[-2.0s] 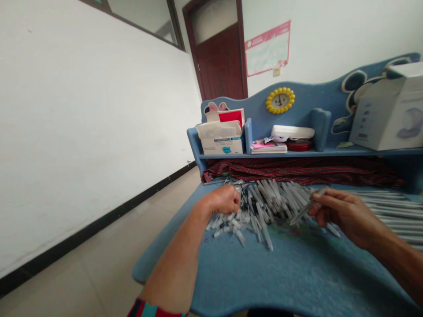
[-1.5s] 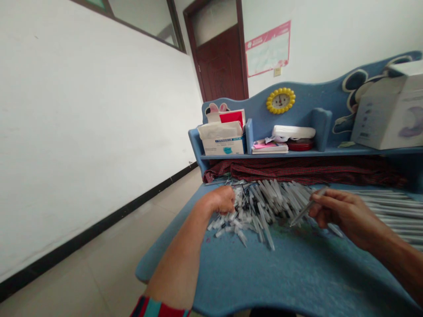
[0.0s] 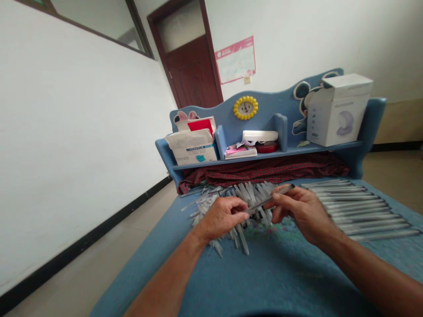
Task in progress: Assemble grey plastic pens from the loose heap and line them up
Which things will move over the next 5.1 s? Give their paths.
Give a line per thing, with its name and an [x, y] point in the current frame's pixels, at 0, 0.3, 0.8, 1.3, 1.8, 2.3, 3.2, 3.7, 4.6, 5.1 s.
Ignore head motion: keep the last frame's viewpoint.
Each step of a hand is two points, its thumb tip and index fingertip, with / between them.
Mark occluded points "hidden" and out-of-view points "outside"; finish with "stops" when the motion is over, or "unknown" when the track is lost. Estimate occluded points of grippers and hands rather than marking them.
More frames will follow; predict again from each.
grey plastic pen: [270, 199] [272, 199] [274, 200] [275, 199] [270, 196] [305, 194] [364, 248] stops
left hand: [248, 216]/[249, 214] [249, 213]/[250, 218] [251, 215]/[251, 222] [254, 215]/[253, 224] [254, 212]/[250, 218] [253, 211]/[249, 219] [217, 200]/[212, 207] [213, 217]/[212, 219] [217, 211]/[217, 214] [218, 210]/[224, 212]
right hand: [273, 195]/[273, 196] [275, 196]/[274, 196] [275, 195]/[275, 195] [275, 193]/[274, 194] [277, 189]/[274, 183] [303, 196]/[303, 202] [367, 213]/[358, 215] [286, 233]/[288, 241] [248, 235]/[251, 244] [248, 232]/[251, 243]

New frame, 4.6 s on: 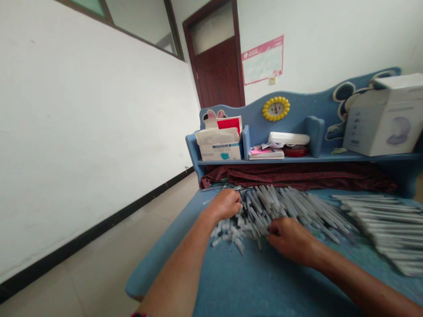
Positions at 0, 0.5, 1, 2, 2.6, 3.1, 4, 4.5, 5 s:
grey plastic pen: [270, 234] [273, 234] [273, 235] [270, 232] [268, 232] [268, 231] [268, 221] [270, 216] [268, 219]
thin pen ink refill: hidden hidden hidden [230, 181] [233, 184] [237, 186] [252, 196] [255, 208] [254, 202]
right hand: [272, 235]/[274, 245] [273, 233]/[275, 244] [273, 232]/[275, 242] [273, 233]/[274, 242] [272, 235]/[274, 245] [271, 232]/[271, 240] [273, 223]/[271, 226] [274, 220]/[271, 224] [270, 223]/[270, 229]

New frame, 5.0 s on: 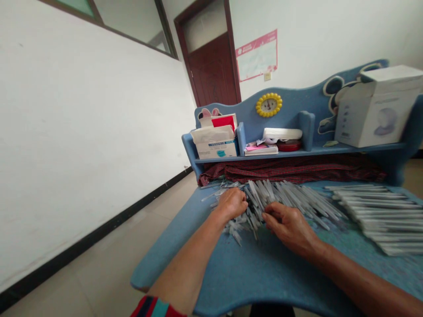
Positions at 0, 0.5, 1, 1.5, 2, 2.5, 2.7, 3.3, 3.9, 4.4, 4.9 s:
thin pen ink refill: [249, 197] [248, 191] [246, 185] [246, 186] [246, 188] stops
left hand: [245, 203]/[245, 205] [244, 201]/[248, 199] [244, 181]/[245, 180] [246, 180]/[242, 182] [245, 180]/[243, 183] [245, 180]/[242, 182] [244, 180]/[242, 182] [245, 181]/[242, 184] stops

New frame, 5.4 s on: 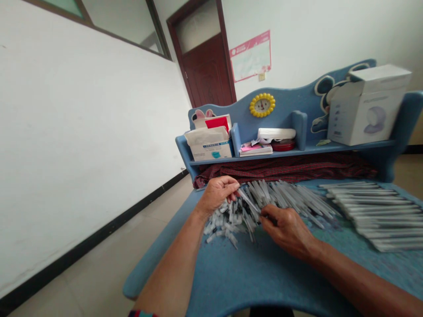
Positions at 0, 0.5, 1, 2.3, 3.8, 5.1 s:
grey plastic pen: [254, 208] [255, 206] [255, 206] [255, 207] [255, 208] [258, 217]

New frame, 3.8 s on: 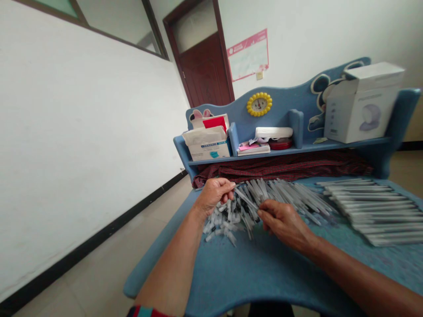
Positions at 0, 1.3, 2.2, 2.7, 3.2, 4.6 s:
grey plastic pen: [252, 206] [256, 215] [273, 190] [290, 191] [283, 198] [281, 197]
small translucent pen tip: hidden hidden hidden [245, 193] [249, 199] [255, 204]
left hand: [237, 184]/[233, 193] [239, 189]/[242, 188] [238, 220]/[239, 222] [246, 192]/[244, 190] [247, 198]/[245, 193] [254, 202]/[249, 205]
right hand: [259, 213]/[260, 220] [256, 220]/[259, 228] [268, 203]/[274, 209] [271, 199]/[272, 197] [264, 202]/[266, 201] [263, 202]/[266, 203]

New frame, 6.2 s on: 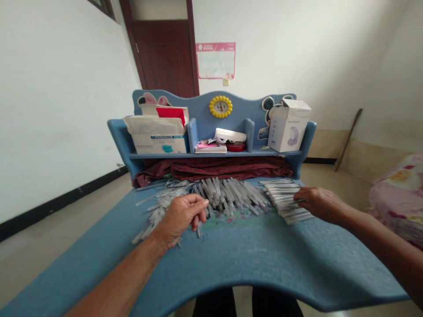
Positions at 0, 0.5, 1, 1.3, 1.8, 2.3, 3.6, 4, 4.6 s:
grey plastic pen: [301, 217] [297, 226] stops
grey plastic pen barrel: hidden hidden hidden hidden [205, 219] [214, 208] [217, 194] [222, 190] [214, 197]
left hand: [211, 203]/[207, 213] [194, 196]/[191, 204] [187, 211]/[185, 216] [184, 208]/[185, 212] [181, 206]/[182, 210] [191, 212]/[196, 207] [200, 214]/[204, 211] unknown
right hand: [299, 201]/[296, 205] [304, 209]/[296, 210] [239, 225]/[242, 231] [207, 235]/[209, 233] [205, 228]/[208, 230] [214, 210]/[215, 212] [213, 196]/[213, 202] [222, 189]/[222, 194] [217, 205]/[218, 210]

